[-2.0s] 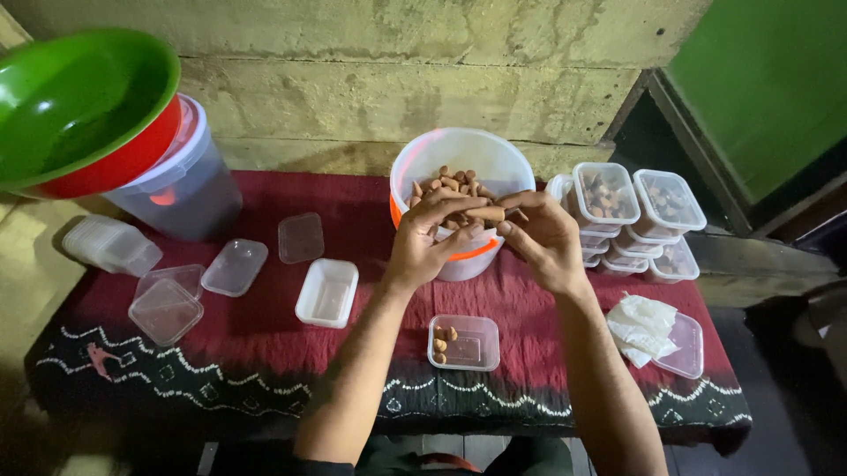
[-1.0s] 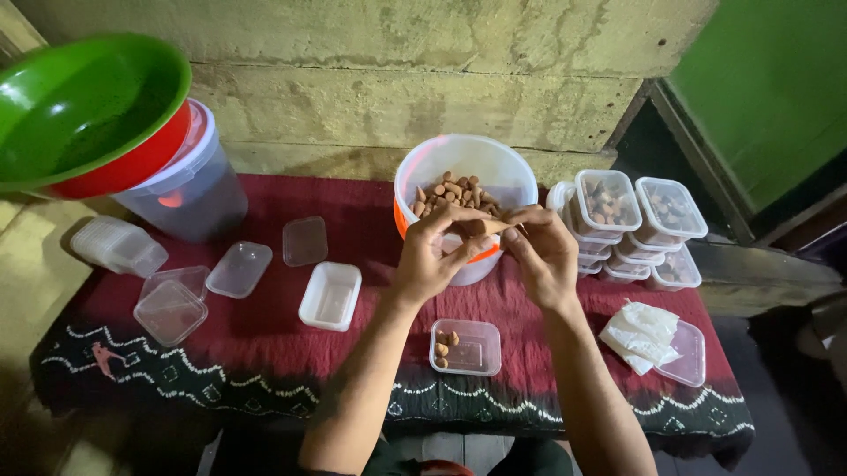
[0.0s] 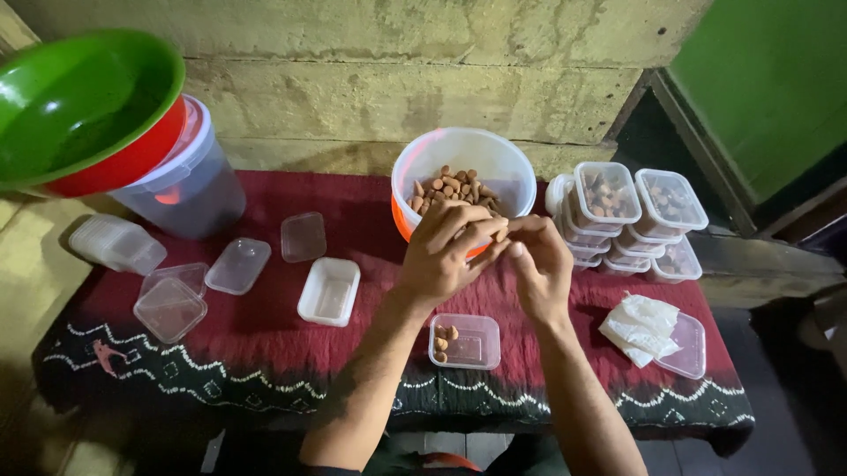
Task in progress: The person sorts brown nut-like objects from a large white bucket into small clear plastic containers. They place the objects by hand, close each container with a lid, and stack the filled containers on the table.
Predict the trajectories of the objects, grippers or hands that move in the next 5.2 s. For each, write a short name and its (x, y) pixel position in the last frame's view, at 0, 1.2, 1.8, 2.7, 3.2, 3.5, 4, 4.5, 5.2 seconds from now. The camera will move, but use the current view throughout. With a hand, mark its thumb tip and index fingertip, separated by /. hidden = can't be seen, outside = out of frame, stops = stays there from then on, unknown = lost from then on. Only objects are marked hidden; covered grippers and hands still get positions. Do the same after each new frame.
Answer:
brown cone-shaped nut-like piece: (500, 234) hidden hidden (456, 340) stops
left hand: (501, 232)/(505, 222) (455, 347)/(450, 296) (439, 371)/(448, 310) (437, 384)/(429, 286) (445, 189)/(454, 176) (428, 188)/(426, 186) (412, 166)/(452, 155) (425, 158)/(460, 147) (436, 189)/(432, 194)
right hand: (512, 239)/(505, 226) (463, 348)/(459, 340) (448, 349)/(447, 345) (467, 352)/(471, 330) (472, 205)/(476, 201) (473, 219)/(477, 217) (457, 233)/(464, 224) (462, 221)/(470, 220) (455, 221)/(463, 224)

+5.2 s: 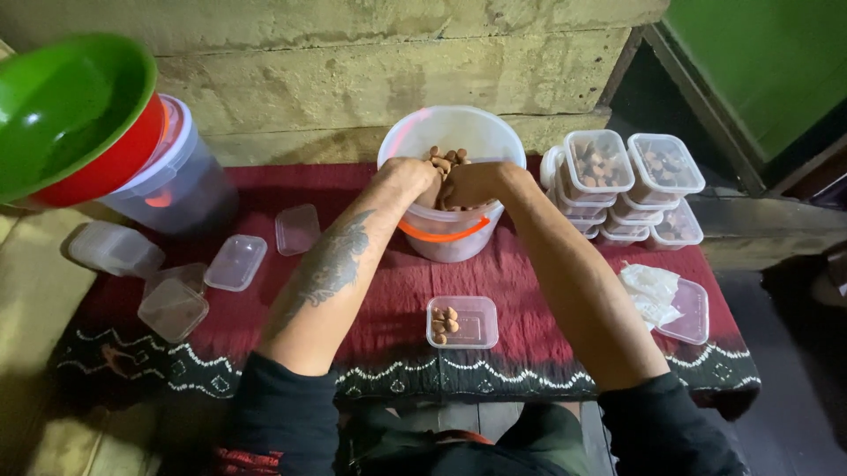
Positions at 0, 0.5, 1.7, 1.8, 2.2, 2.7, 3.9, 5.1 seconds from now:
brown cone-shaped nut-like piece: hidden hidden (479, 215) (481, 218) (479, 212) (480, 227) (477, 238) hidden
left hand: (429, 174)/(425, 180) (432, 170)/(434, 164) (484, 231)/(478, 203) (482, 232)/(478, 206) (470, 225)/(464, 202) (480, 231)/(481, 211) (462, 227)/(464, 218) (441, 359)/(444, 287)
right hand: (448, 205)/(456, 208) (455, 157)/(452, 157) (483, 210)/(476, 201) (484, 210)/(477, 202) (494, 215)/(495, 205) (502, 220)/(478, 225) (468, 252)/(481, 226) (460, 340)/(459, 335)

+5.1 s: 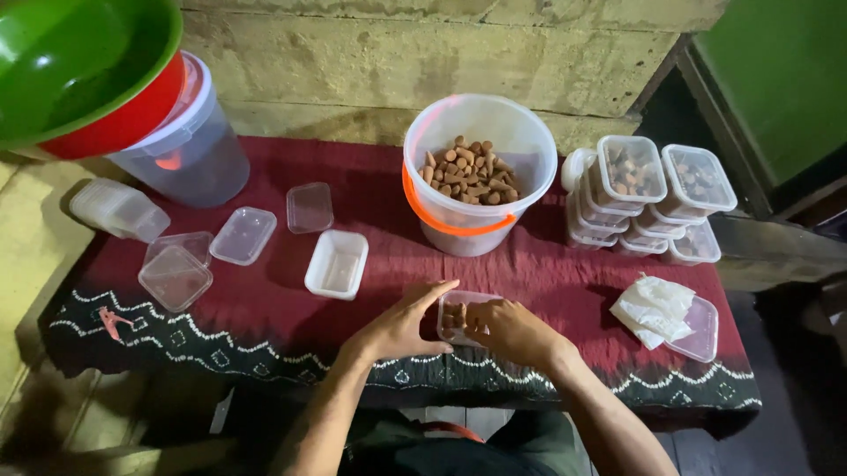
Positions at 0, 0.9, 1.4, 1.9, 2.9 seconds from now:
left hand: (448, 353)/(457, 280) (449, 356)/(454, 281) (457, 197)/(463, 174) (433, 139)/(427, 155) (459, 169)/(460, 168)
right hand: (468, 335)/(467, 330) (477, 339)/(472, 332) (491, 230)/(486, 215) (448, 204)/(464, 197) (463, 183)/(462, 167)

